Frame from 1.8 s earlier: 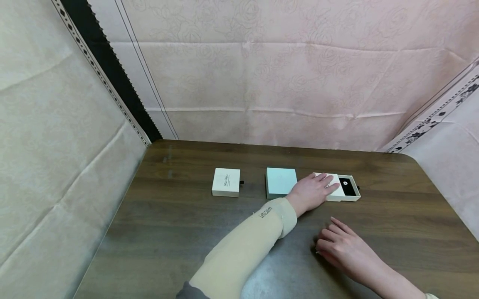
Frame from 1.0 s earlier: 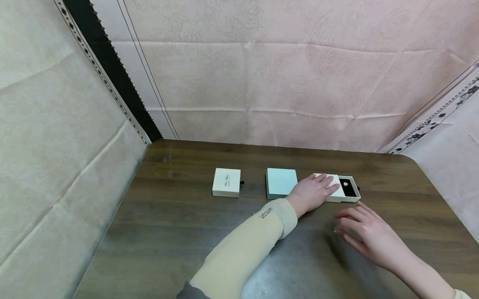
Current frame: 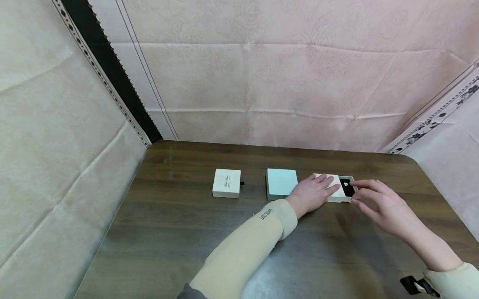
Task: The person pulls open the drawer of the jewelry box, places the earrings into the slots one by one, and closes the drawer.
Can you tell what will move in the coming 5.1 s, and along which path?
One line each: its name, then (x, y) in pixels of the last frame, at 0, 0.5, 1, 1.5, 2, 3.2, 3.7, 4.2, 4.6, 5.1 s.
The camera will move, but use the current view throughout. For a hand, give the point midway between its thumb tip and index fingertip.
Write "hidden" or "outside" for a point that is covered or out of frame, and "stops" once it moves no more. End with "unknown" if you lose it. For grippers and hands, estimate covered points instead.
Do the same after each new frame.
small white earring: (352, 200) (352, 194) (351, 191) (353, 187) (352, 185) (349, 190) stops
right hand: (350, 202) (353, 197) (353, 193) (354, 188) (352, 185) (348, 190) stops

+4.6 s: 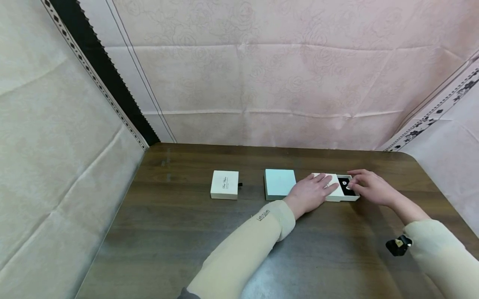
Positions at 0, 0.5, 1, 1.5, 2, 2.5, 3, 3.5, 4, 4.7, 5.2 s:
right hand: (347, 187) (346, 189) (347, 190) (348, 190) (354, 180) (356, 185) (355, 188) (354, 189) (353, 189) (349, 189) (344, 189)

